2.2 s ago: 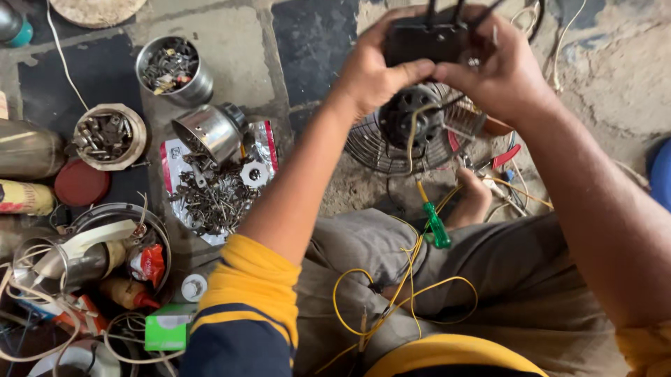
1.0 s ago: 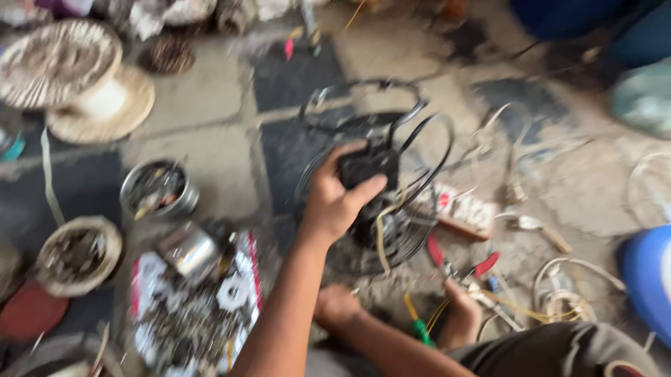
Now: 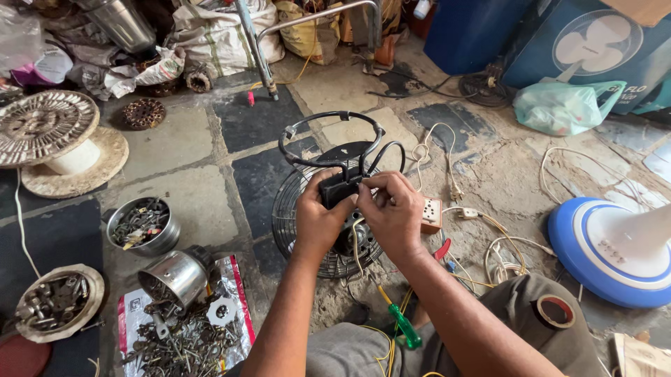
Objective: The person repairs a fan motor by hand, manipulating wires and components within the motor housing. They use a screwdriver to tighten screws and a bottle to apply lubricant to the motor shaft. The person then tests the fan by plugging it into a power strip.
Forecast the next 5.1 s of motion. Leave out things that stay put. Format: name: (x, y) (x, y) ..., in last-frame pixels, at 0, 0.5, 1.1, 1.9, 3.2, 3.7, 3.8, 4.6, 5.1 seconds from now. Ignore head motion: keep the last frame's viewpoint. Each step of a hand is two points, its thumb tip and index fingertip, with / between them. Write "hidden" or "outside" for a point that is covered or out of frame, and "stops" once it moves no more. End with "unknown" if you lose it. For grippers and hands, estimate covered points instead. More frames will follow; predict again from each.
right hand: (362, 187)/(367, 186) (356, 194)/(360, 188) (354, 189)/(357, 180) (363, 177)/(365, 172) (354, 180)/(357, 174) (358, 177)/(365, 178) (363, 198)/(364, 185) (369, 178)/(369, 170) (361, 177)/(362, 172)

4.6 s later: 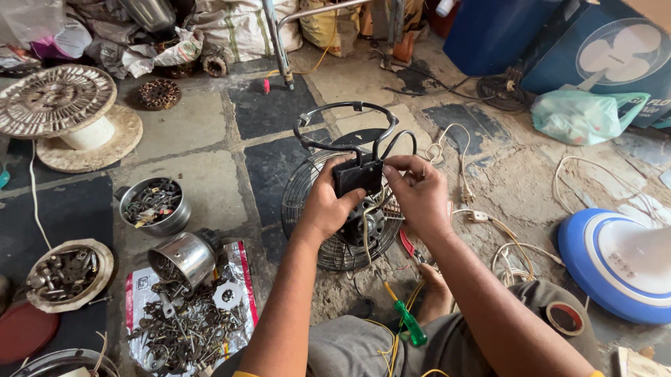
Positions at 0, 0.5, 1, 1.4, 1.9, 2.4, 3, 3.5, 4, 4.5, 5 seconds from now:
left hand: (364, 193)/(353, 159) (366, 194)/(356, 157) (358, 177)/(355, 159) (359, 182)/(354, 157) (361, 182)/(354, 157) (356, 180)/(351, 158) (354, 183)/(349, 154) (354, 181)/(347, 153) (362, 190)/(354, 162) stops
right hand: (386, 172)/(386, 164) (379, 171)/(380, 166) (378, 172)/(381, 167) (369, 176)/(374, 169) (360, 178)/(381, 194) (308, 307)/(302, 302) (296, 312)/(294, 311) (305, 311)/(299, 299) (371, 200)/(375, 194) stops

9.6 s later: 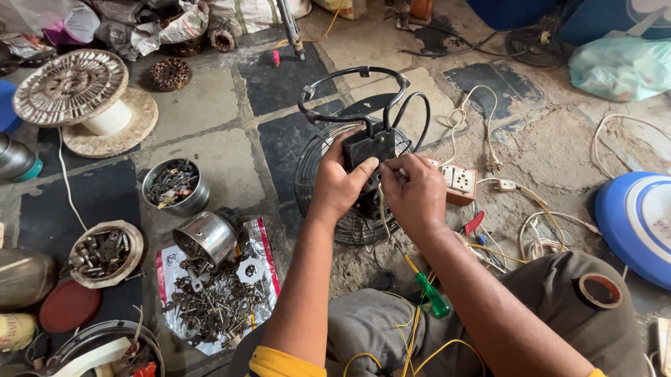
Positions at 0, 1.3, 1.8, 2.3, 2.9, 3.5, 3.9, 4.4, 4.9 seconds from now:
black caged fan with mounting bracket: (359, 164) (363, 165) (363, 165) (362, 165) (365, 163) (371, 165) (369, 160) (320, 175) (334, 168)
small yellow-handled screwdriver: hidden hidden hidden hidden (464, 224) (526, 233) (588, 230) hidden hidden
left hand: (374, 160)/(365, 133) (376, 161)/(366, 131) (374, 161)/(366, 133) (374, 160)/(365, 131) (375, 160)/(365, 133) (382, 166)/(368, 136) (372, 158)/(351, 128) (317, 171)/(278, 152) (333, 165)/(298, 147)
right hand: (385, 168)/(392, 167) (387, 170)/(390, 165) (385, 169)/(393, 169) (392, 172)/(401, 169) (461, 166)/(462, 172) (529, 187)/(531, 194) (602, 163)/(610, 173) (534, 188)/(540, 189) (507, 198)/(502, 189)

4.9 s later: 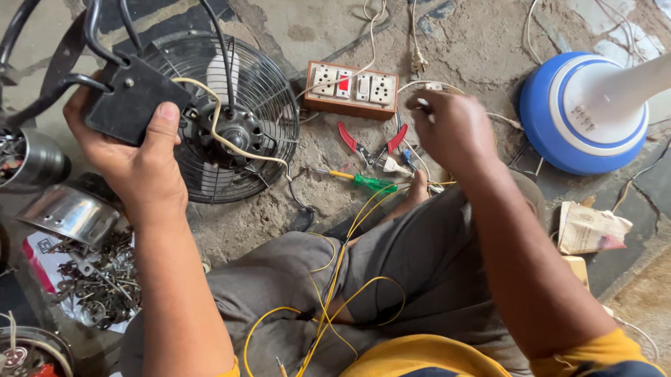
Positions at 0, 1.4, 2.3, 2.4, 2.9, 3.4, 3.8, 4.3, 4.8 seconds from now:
black caged fan with mounting bracket: (178, 110) (183, 105) (154, 80) (125, 70) (116, 82) (130, 76) (152, 77) (144, 87) (126, 84)
red-handled wire cutters: (372, 148) (433, 122) hidden hidden hidden hidden hidden hidden (430, 126)
wooden power strip with red switch: (352, 90) (352, 90) (352, 90) (352, 90) (352, 90) (354, 88) (349, 65) stops
left hand: (172, 107)/(106, 87) (189, 113)/(138, 74) (163, 76)/(118, 29) (142, 65)/(105, 38) (144, 91)/(113, 71) (150, 90)/(107, 61) (127, 100)/(116, 73) (124, 103)/(114, 81) (129, 94)/(114, 84)
right hand: (417, 114)/(412, 103) (443, 127)/(449, 118) (423, 129)/(426, 123) (420, 128)/(425, 121) (418, 130)/(425, 121) (382, 121)/(385, 61) (379, 93)/(380, 47) (403, 150)/(404, 131) (412, 122)/(424, 105)

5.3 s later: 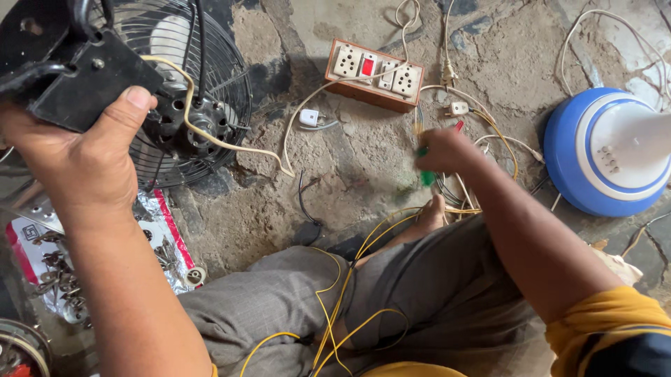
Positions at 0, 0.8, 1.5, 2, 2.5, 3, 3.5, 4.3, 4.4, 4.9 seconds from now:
black caged fan with mounting bracket: (126, 88) (99, 114) (104, 82) (100, 71) (79, 69) (73, 76) (69, 82) (60, 83) stops
green-handled screwdriver: (424, 157) (419, 181) stops
square white plug with cord: (308, 117) (308, 117) (306, 120) (295, 146) (295, 146) hidden hidden hidden hidden hidden
left hand: (142, 97)/(82, 65) (164, 122)/(120, 75) (172, 112)/(130, 70) (159, 105)/(116, 70) (133, 95)/(111, 67) (113, 85)/(112, 71) (128, 83)/(123, 74) (132, 91)/(121, 77) (132, 90)/(122, 76) (123, 89)/(112, 74)
right hand: (417, 167)/(421, 157) (499, 152)/(497, 139) (306, 135)/(308, 114) (313, 145)/(313, 131) (314, 122)/(320, 112) (164, 111)/(163, 104) (165, 110)/(167, 106) (157, 116)/(162, 112) (160, 119)/(161, 112) (161, 121)/(165, 115)

